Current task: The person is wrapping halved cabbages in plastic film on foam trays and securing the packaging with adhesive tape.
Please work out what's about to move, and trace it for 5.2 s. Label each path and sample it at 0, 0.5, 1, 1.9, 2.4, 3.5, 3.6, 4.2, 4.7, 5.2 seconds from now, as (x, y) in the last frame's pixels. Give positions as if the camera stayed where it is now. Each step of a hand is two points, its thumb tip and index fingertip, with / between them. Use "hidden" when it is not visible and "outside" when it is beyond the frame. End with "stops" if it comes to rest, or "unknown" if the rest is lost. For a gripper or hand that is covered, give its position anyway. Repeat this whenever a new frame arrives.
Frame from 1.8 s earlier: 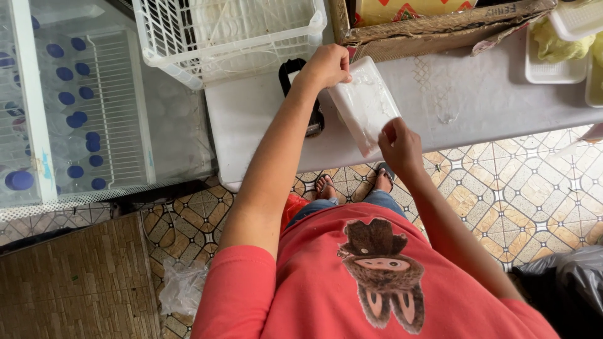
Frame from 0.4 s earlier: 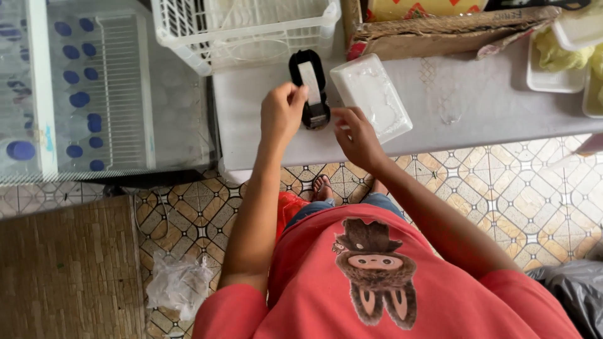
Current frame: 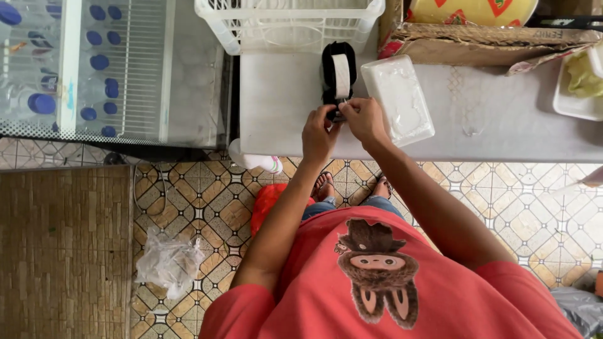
left hand: (341, 123)/(334, 108) (343, 121)/(336, 111) (342, 119)/(330, 115) (347, 117)/(346, 123) (377, 121)/(378, 117) (411, 60)/(408, 58) (407, 62)/(407, 60) (405, 63)/(396, 54) (408, 61)/(398, 58) (404, 61)/(400, 60)
right hand: (345, 107)/(343, 110) (345, 144)/(343, 156) (363, 192)/(361, 202) (365, 187)/(360, 189) (392, 182)/(386, 175) (427, 130)/(435, 128) (427, 130)/(435, 129) (425, 131)/(432, 133) (436, 113)/(441, 111) (403, 137)/(417, 95)

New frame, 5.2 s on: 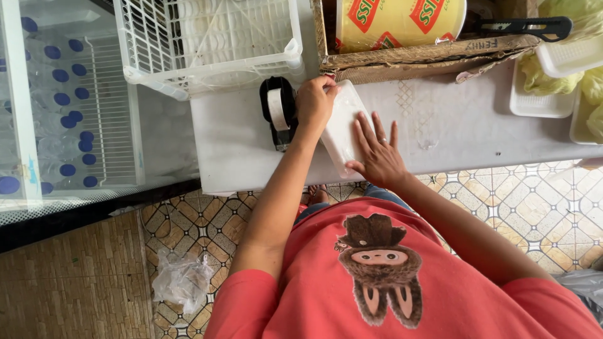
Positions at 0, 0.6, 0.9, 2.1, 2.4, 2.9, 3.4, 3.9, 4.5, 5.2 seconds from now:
black tape dispenser: (279, 113) (279, 113) (279, 113) (251, 126) (254, 124) (257, 123) (258, 124) (258, 124) (261, 126) (266, 124)
left hand: (339, 88)/(336, 87) (331, 88)/(334, 89) (272, 117)/(265, 118) (273, 156)/(267, 157) (275, 156)/(267, 152) (277, 157)/(269, 164) (277, 158)/(282, 158) (277, 158)/(282, 159) (278, 162)/(279, 165) (280, 160)/(279, 164)
right hand: (342, 168)/(355, 122) (395, 166)/(395, 152) (367, 134)/(366, 141) (259, 153)/(260, 152) (272, 173)/(273, 180) (288, 181)/(286, 183) (289, 173)/(288, 176) stops

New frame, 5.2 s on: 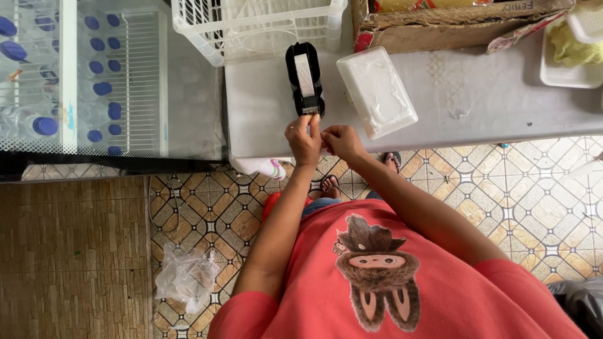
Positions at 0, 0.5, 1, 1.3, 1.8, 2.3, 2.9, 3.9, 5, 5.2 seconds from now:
left hand: (318, 114)/(316, 119) (316, 118)/(318, 120) (377, 120)/(373, 116) (405, 104)/(399, 97) (392, 82)/(390, 82) (399, 87)/(397, 88) (386, 72)/(386, 74) (378, 98)/(377, 97) (364, 79)/(348, 52) (358, 77)/(342, 59)
right hand: (323, 134)/(320, 135) (321, 138)/(317, 137) (379, 139)/(379, 132) (404, 124)/(403, 122) (401, 127)/(402, 126) (384, 130)/(387, 111) (389, 130)/(395, 110) (396, 121)/(396, 128) (393, 122)/(398, 131) (406, 119)/(405, 126)

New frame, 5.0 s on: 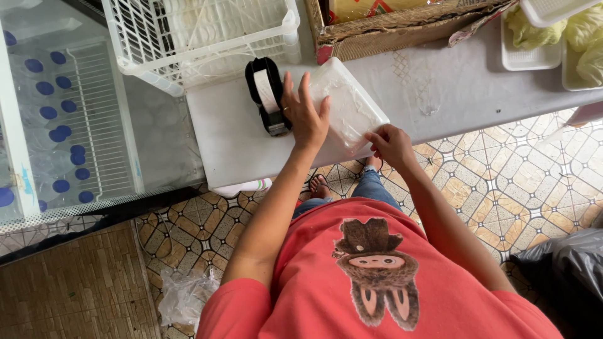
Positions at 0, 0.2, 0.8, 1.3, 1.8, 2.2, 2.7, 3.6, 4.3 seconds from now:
black tape dispenser: (269, 96) (269, 96) (269, 96) (269, 96) (269, 96) (261, 105) (246, 119) (243, 117) (242, 116)
left hand: (329, 96)/(308, 73) (323, 95)/(303, 79) (318, 110)/(306, 95) (305, 118)/(297, 108) (286, 149)/(270, 141) (267, 142)/(262, 134) (267, 152)/(257, 146) (261, 154)/(269, 156) (269, 145)/(271, 142)
right hand: (365, 134)/(372, 142) (378, 128)/(378, 135) (336, 130)/(363, 107) (385, 116)/(402, 94) (301, 128)/(300, 128) (266, 135)/(268, 133) (254, 144)/(255, 143) (290, 189)/(289, 196) (292, 184)/(291, 191)

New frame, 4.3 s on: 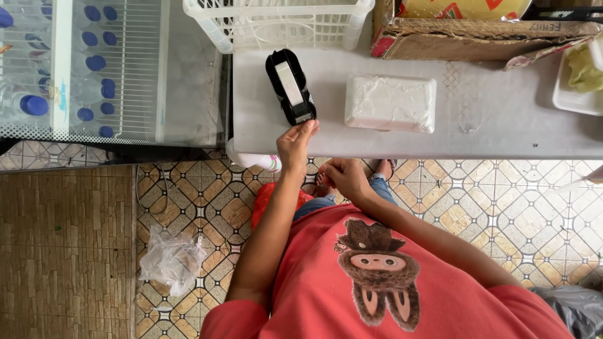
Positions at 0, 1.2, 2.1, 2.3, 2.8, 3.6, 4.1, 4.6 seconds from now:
left hand: (312, 122)/(313, 120) (389, 74)/(386, 74) (379, 83)/(377, 66) (379, 81)/(375, 78) (383, 77)/(372, 80) stops
right hand: (323, 167)/(320, 174) (394, 121)/(405, 107) (382, 127)/(389, 127) (382, 129)/(388, 129) (381, 131)/(387, 130) (379, 129)/(387, 129) (387, 133)/(390, 137) (381, 137)/(375, 134)

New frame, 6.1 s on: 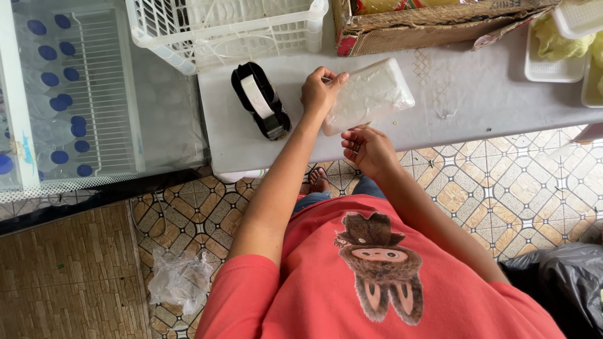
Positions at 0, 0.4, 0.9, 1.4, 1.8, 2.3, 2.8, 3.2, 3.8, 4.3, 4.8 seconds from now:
film-wrapped cabbage on white foam tray: (367, 95) (368, 95) (369, 95) (361, 99) (361, 100) (354, 133) (368, 116) (403, 93) (453, 57) (511, 28) (497, 14)
left hand: (348, 75)/(337, 81) (347, 75)/(336, 81) (348, 72)/(335, 79) (321, 86)/(313, 88) (321, 112)/(317, 104) (307, 94)/(359, 106) (318, 112)/(346, 107) (358, 109)/(368, 63) (414, 48)/(414, 28) (457, 7)/(470, 2) (436, 15)/(462, 7)
right hand: (357, 131)/(353, 128) (375, 127)/(364, 125) (419, 113)/(416, 106) (410, 88)/(397, 93) (382, 92)/(392, 84) (353, 161)/(363, 151) (436, 211)/(443, 150) (424, 127)/(433, 80) (527, 34)/(492, 24) (578, 5)/outside (580, 26)/(564, 22)

